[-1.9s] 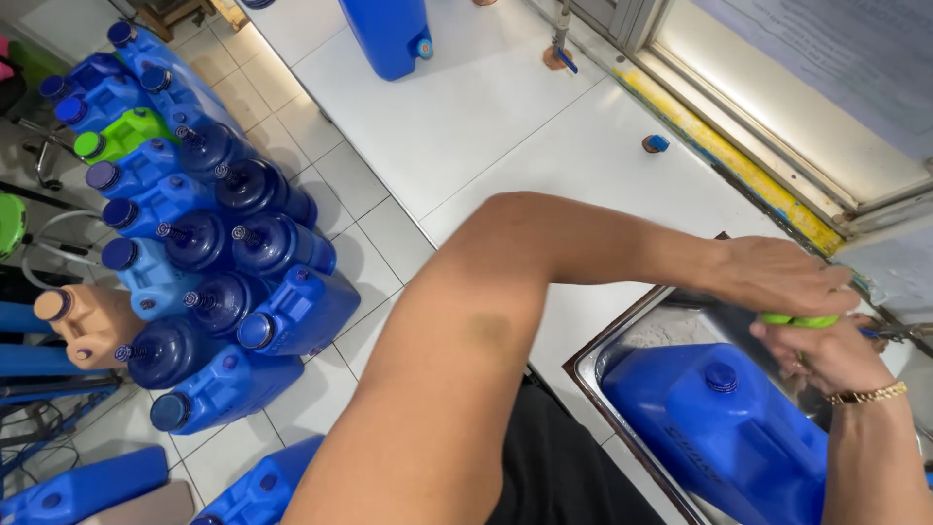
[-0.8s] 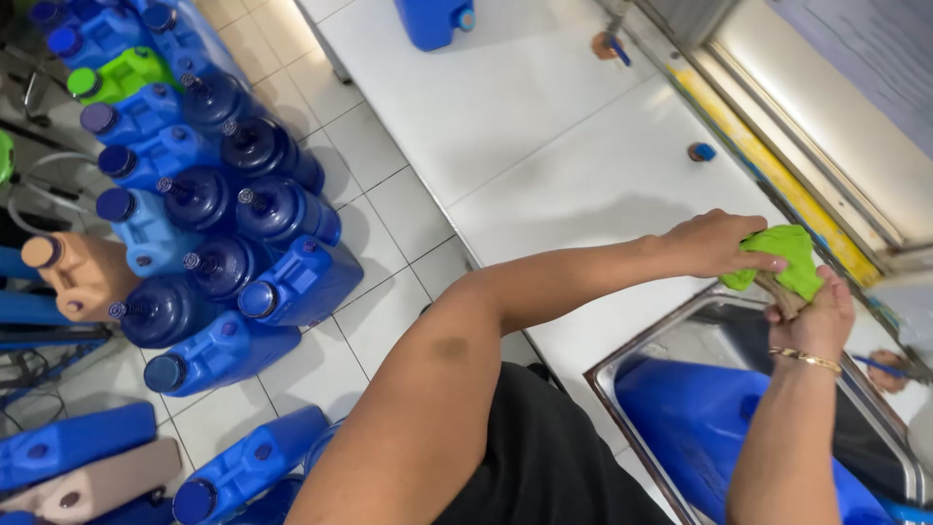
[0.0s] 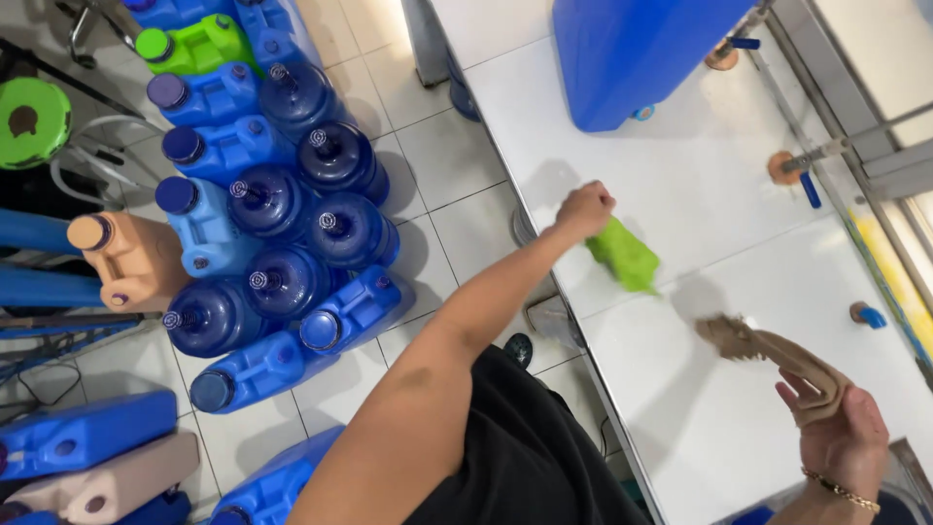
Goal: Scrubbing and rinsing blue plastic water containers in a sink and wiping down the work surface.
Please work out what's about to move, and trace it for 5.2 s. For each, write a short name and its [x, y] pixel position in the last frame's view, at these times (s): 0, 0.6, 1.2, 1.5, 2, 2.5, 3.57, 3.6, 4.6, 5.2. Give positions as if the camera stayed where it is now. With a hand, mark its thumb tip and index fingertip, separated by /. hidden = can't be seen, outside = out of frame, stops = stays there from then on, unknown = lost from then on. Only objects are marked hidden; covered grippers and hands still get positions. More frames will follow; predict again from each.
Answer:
green cloth: [624, 254] outside [486, 16] [491, 44] [622, 245] [703, 81] [734, 177] [745, 187] [789, 264] [782, 377]
brown cloth: [776, 354] [580, 24] [518, 30] [538, 54] [629, 231] [711, 95] [763, 192] [778, 203] [808, 283] [801, 403]
left hand: [610, 203]/[609, 211] outside [500, 33]/[502, 11] [511, 70]/[503, 46] [659, 222]/[658, 221] [534, 160]/[537, 159] [535, 197]/[538, 195] [536, 198]/[539, 197] [530, 237]/[533, 232] [568, 313]/[571, 310]
right hand: [849, 395]/[827, 389] [614, 52]/[607, 50] [499, 44]/[510, 19] [507, 92]/[536, 65] [612, 266]/[624, 252] [683, 90]/[690, 88] [736, 192]/[759, 180] [748, 201]/[772, 189] [805, 281]/[795, 273] [764, 411]/[789, 406]

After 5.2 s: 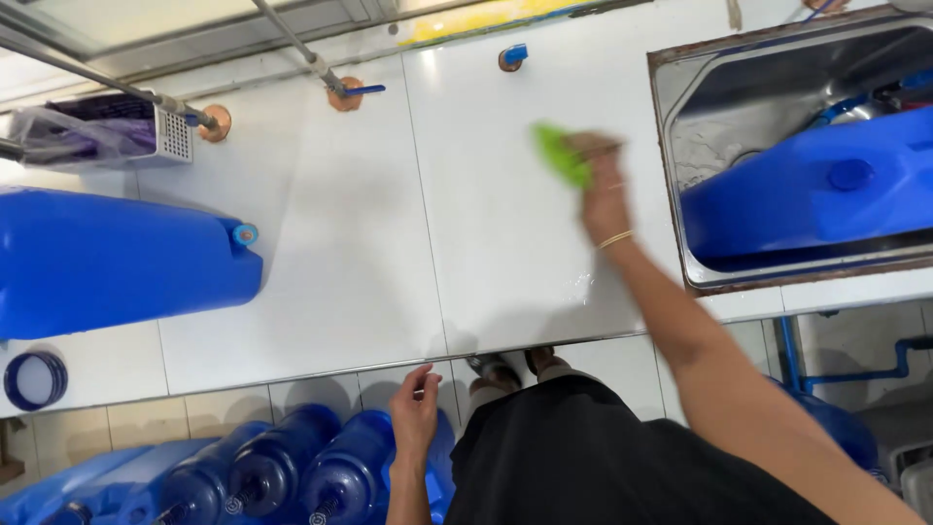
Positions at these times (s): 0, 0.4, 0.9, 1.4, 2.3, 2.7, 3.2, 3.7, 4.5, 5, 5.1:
green cloth: [561, 155] [527, 188] [517, 258] [536, 280] [931, 235] outside outside outside [875, 82] outside outside
brown cloth: [592, 146] [561, 226] [544, 248] [568, 267] outside outside outside outside outside outside outside
left hand: [432, 378]/[432, 367] [421, 409]/[421, 398] [453, 404]/[450, 395] [576, 365]/[573, 356] [646, 341]/[640, 330] [795, 297]/[792, 287] outside outside outside outside outside
right hand: [592, 184]/[592, 157] [581, 235]/[540, 197] [561, 286]/[555, 261] [578, 302]/[561, 279] outside outside outside outside outside outside outside

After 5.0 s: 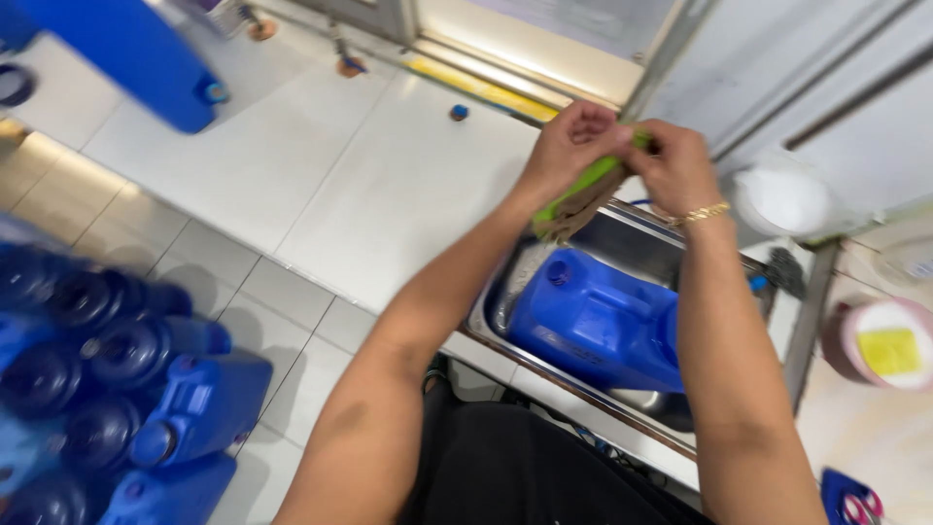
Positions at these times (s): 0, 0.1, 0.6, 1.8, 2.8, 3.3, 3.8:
green cloth: [586, 181] [612, 151] [604, 192] [606, 234] [565, 227] [550, 224] [261, 172]
brown cloth: [589, 204] [576, 213] [592, 187] [590, 229] [571, 225] [564, 223] [254, 188]
left hand: [627, 144]/[610, 124] [619, 179]/[587, 112] [587, 167]/[606, 156] [595, 208]/[601, 194] [607, 200]/[610, 205] [534, 230]/[550, 211] [293, 181]/[239, 193]
right hand: [619, 150]/[617, 140] [624, 141]/[623, 135] [599, 214]/[631, 150] [586, 219]/[561, 210] [609, 219]/[620, 221] [573, 247]/[588, 197] [673, 276]/[695, 263]

